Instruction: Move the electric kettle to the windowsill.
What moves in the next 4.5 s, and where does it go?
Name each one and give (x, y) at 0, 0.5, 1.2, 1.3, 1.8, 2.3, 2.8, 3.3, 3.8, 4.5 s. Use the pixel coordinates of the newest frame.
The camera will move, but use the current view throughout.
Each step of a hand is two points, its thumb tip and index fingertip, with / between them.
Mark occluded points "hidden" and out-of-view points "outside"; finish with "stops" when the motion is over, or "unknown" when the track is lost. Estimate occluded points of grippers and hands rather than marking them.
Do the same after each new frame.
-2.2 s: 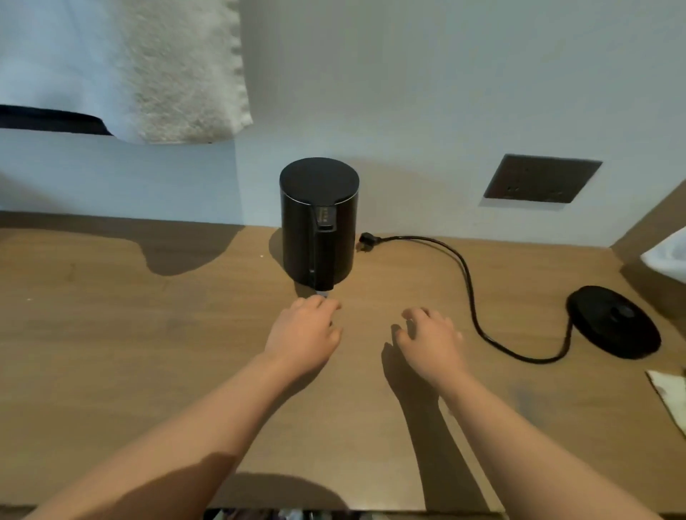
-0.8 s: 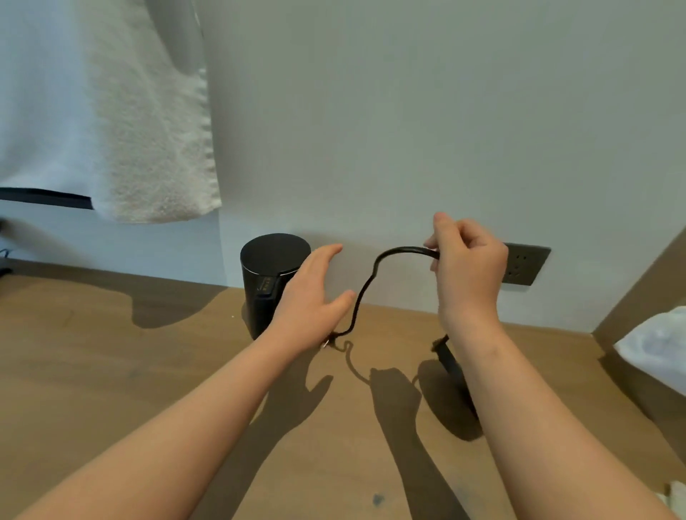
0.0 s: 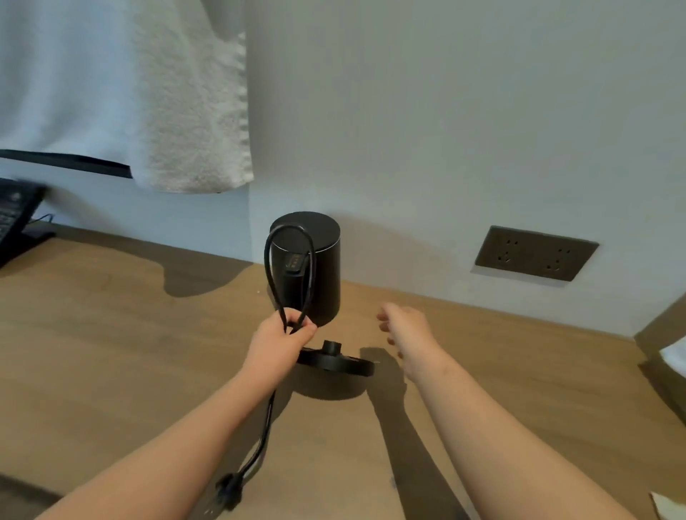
black electric kettle: (307, 266) (307, 266) (298, 276) (294, 286) (253, 335) (135, 361) outside outside outside outside
round black kettle base with power cord: (333, 361) (299, 376) (200, 351) (185, 345) (97, 357) outside outside outside outside outside
left hand: (313, 322)/(314, 325) (273, 362)/(265, 367) (183, 350)/(178, 358) (170, 345)/(166, 352) (90, 358)/(85, 362) outside outside outside outside outside
right hand: (383, 304)/(377, 312) (337, 378)/(345, 379) (276, 276)/(281, 290) (276, 291)/(283, 307) (257, 365)/(263, 369) (149, 398)/(157, 395) outside outside outside outside

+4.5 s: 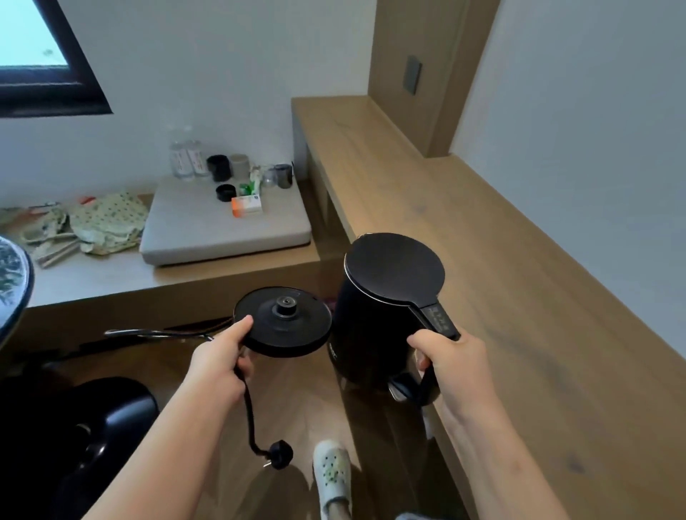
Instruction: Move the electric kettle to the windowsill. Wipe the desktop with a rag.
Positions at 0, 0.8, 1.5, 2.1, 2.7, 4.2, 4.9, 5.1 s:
black electric kettle: (386, 311) (286, 160) (281, 164) (281, 177) (280, 178) (280, 178) hidden hidden
round black kettle base with power cord: (283, 321) (235, 163) (231, 179) (219, 192) (208, 190) (216, 128) hidden hidden
left hand: (256, 320)/(249, 328) (223, 177)/(221, 177) (220, 181)/(221, 182) (209, 192)/(210, 188) (198, 193)/(200, 193) (331, 163)/(347, 147) (617, 449)/(680, 436) outside
right hand: (407, 340)/(428, 354) (288, 162)/(294, 160) (277, 169)/(277, 163) (275, 186)/(277, 179) (250, 169)/(258, 163) (332, 178)/(356, 170) (629, 489)/outside outside

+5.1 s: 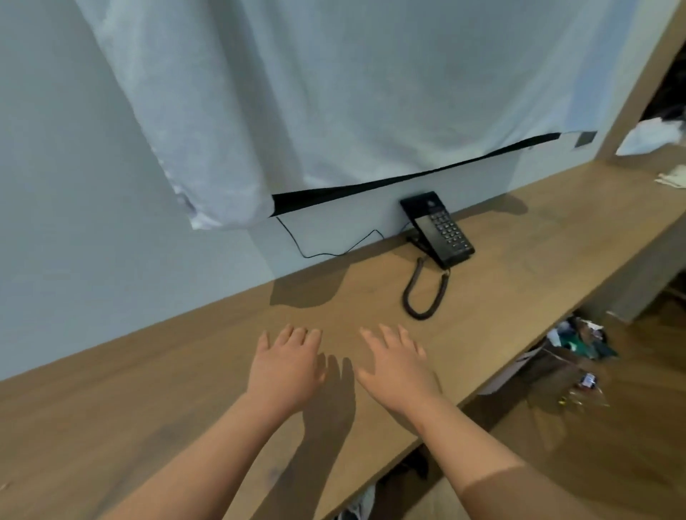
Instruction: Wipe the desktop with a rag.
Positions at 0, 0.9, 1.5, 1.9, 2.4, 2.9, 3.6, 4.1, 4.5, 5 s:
cream polka-dot rag: (673, 177) (673, 177) (673, 177) (673, 177) (673, 177) (673, 177) (653, 189) (647, 194) (636, 196) (628, 188)
left hand: (330, 353)/(322, 319) (543, 246)/(526, 234) (605, 222)/(586, 216) (640, 215)/(619, 207) (639, 196)/(622, 191) (657, 189)/(642, 185) (652, 202)/(640, 199) (646, 202)/(626, 208) (629, 199)/(612, 198) (632, 190)/(605, 193)
right hand: (354, 357)/(360, 318) (551, 248)/(541, 236) (608, 225)/(594, 218) (643, 215)/(628, 210) (641, 194)/(628, 192) (659, 180)/(648, 181) (658, 189)/(639, 188) (653, 198)/(636, 196) (648, 197)/(631, 203) (631, 189)/(615, 187)

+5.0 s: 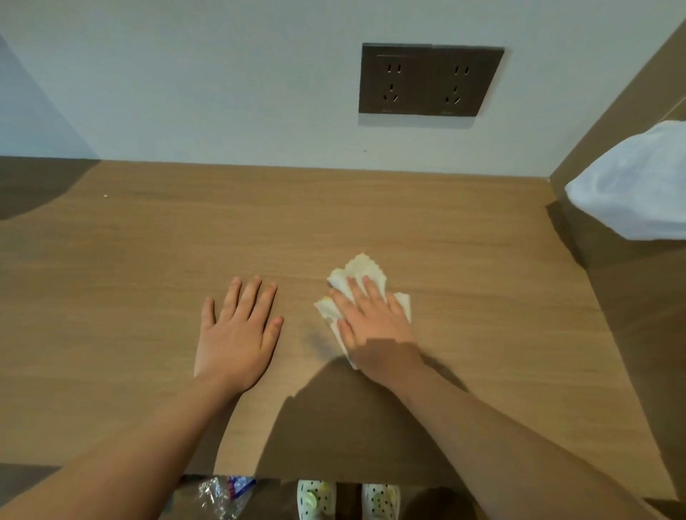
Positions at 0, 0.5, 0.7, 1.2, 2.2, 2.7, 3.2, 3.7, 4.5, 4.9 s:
cream polka-dot rag: (361, 300) (371, 299) (477, 283) (426, 233) (427, 243) (429, 310) (395, 360) (425, 357) (376, 311) (430, 286)
left hand: (277, 314)/(270, 275) (281, 310)/(272, 271) (312, 266)/(302, 239) (314, 264)/(302, 235) (315, 261)/(301, 235) (314, 278)/(300, 249) (288, 348)/(269, 317) (273, 349)/(259, 308) (197, 324)/(188, 289) (203, 282)/(192, 253)
right hand: (338, 309)/(330, 277) (356, 311)/(339, 279) (458, 279)/(478, 249) (400, 238)/(406, 215) (406, 244)/(405, 225) (426, 328)/(409, 296) (398, 384)/(374, 339) (413, 378)/(418, 328) (339, 325)/(354, 287) (392, 292)/(419, 260)

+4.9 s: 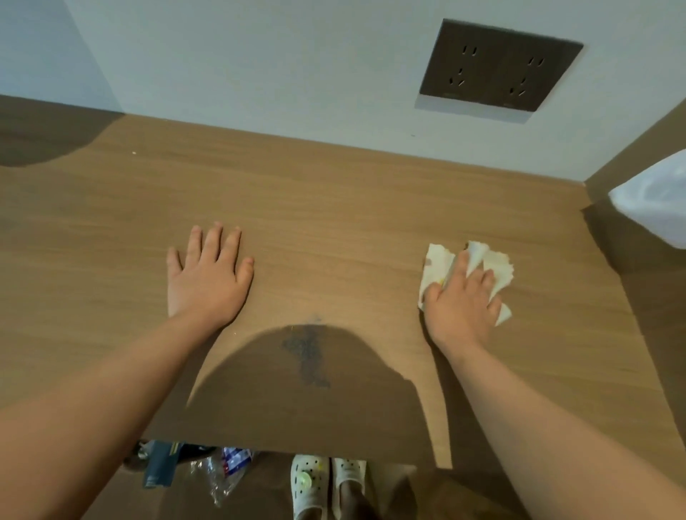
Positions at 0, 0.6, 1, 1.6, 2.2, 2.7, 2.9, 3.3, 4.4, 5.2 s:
cream polka-dot rag: (466, 279) (377, 219) (421, 185) (297, 224) (397, 232) (372, 303) (423, 356) (337, 331) (198, 305) (264, 234)
left hand: (246, 254)/(233, 223) (247, 250)/(235, 225) (249, 250)/(234, 226) (249, 249)/(233, 227) (246, 250)/(234, 224) (173, 304)/(183, 272) (111, 329)/(121, 294) (60, 342)/(90, 296) (30, 333)/(67, 282) (113, 243)/(117, 213)
right hand: (439, 280)/(466, 251) (348, 227)/(354, 199) (401, 184)/(417, 163) (288, 244)/(271, 230) (390, 249)/(378, 230) (365, 326)/(360, 282) (398, 368)/(418, 330) (323, 352)/(333, 306) (184, 323)/(197, 279) (227, 245)/(251, 213)

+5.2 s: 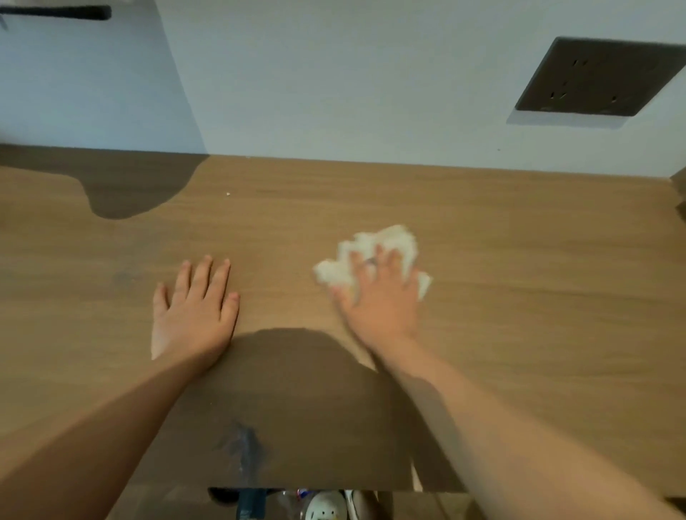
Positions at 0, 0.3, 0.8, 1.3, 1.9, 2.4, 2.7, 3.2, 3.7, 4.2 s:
cream polka-dot rag: (373, 265) (424, 235) (450, 264) (388, 305) (394, 228) (317, 296) (368, 208) (341, 205) (270, 221) (225, 237)
left hand: (229, 288)/(224, 256) (228, 290)/(223, 258) (232, 288)/(225, 257) (235, 287)/(225, 255) (231, 288)/(227, 262) (229, 288)/(226, 263) (228, 287)/(226, 256) (227, 292)/(226, 266) (141, 283)/(114, 264) (129, 287)/(109, 262)
right hand: (341, 279)/(355, 244) (408, 243)/(402, 218) (438, 286)/(430, 248) (376, 322)/(368, 285) (375, 236)/(375, 212) (312, 336)/(296, 312) (346, 222)/(349, 196) (320, 217)/(320, 191) (249, 240)/(244, 212) (219, 266)/(201, 250)

